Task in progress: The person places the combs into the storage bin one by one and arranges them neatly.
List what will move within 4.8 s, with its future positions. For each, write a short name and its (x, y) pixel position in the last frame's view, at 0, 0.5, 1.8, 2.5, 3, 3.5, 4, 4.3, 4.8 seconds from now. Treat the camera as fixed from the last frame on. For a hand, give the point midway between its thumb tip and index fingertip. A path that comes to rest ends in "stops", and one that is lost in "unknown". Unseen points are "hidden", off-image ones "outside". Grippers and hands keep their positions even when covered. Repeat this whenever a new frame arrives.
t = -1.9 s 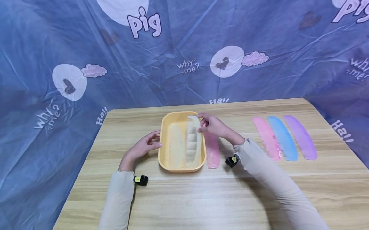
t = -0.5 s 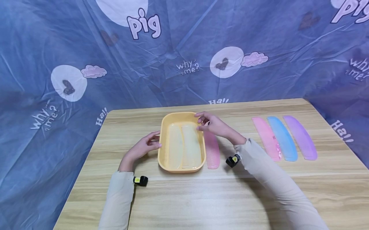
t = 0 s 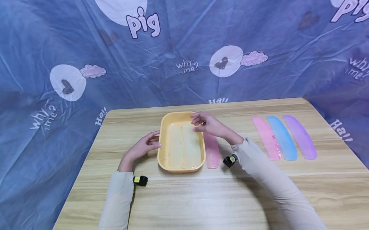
right hand: (195, 123) (189, 127) (182, 142) (183, 143) (184, 149) (184, 149) (185, 150) (185, 153) (185, 149)

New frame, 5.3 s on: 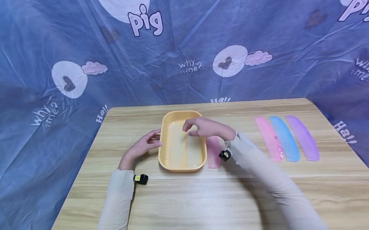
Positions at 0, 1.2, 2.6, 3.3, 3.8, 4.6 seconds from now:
right hand: (190, 134) (208, 121) (211, 127) (210, 129) (211, 128) (214, 129)

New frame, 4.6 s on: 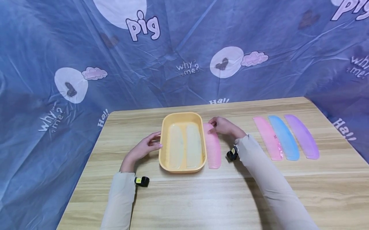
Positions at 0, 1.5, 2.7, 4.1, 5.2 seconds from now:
plain pink comb: (213, 146) (220, 146) (223, 138) (195, 134) (181, 141)
right hand: (213, 129) (223, 126) (230, 117) (204, 112) (187, 118)

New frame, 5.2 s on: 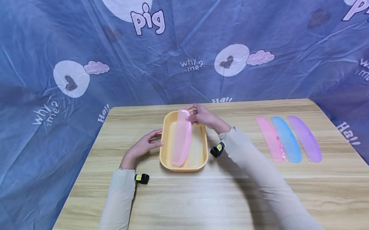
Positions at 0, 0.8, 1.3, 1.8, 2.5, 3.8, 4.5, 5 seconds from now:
plain pink comb: (182, 137) (178, 139) (176, 141) (175, 141) (175, 141) (177, 143) stops
right hand: (189, 114) (183, 117) (183, 121) (182, 121) (181, 120) (180, 117) (182, 112) (192, 109)

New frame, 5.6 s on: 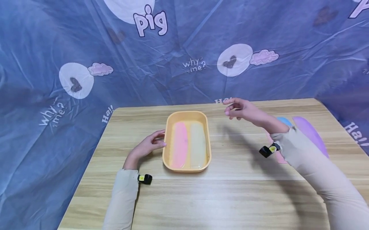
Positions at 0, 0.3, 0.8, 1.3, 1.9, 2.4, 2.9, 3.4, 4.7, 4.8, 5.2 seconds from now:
pink comb with glossy patterned spine: (279, 155) (279, 155) (279, 155) (279, 155) (279, 155) (279, 155) (279, 155) (279, 155) (275, 140) (275, 140) (278, 140)
right hand: (229, 108) (244, 109) (272, 109) (289, 113) (295, 119) (286, 124) (282, 126) (279, 127) stops

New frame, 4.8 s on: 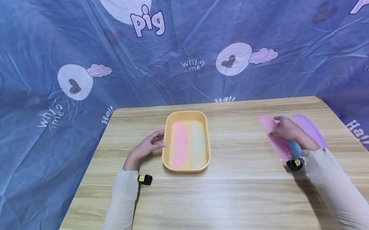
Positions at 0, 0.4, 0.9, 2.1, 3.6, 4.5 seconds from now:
pink comb with glossy patterned spine: (277, 139) (276, 138) (276, 140) (268, 129) (233, 122) (208, 128)
right hand: (279, 126) (278, 126) (281, 128) (277, 115) (247, 106) (219, 111)

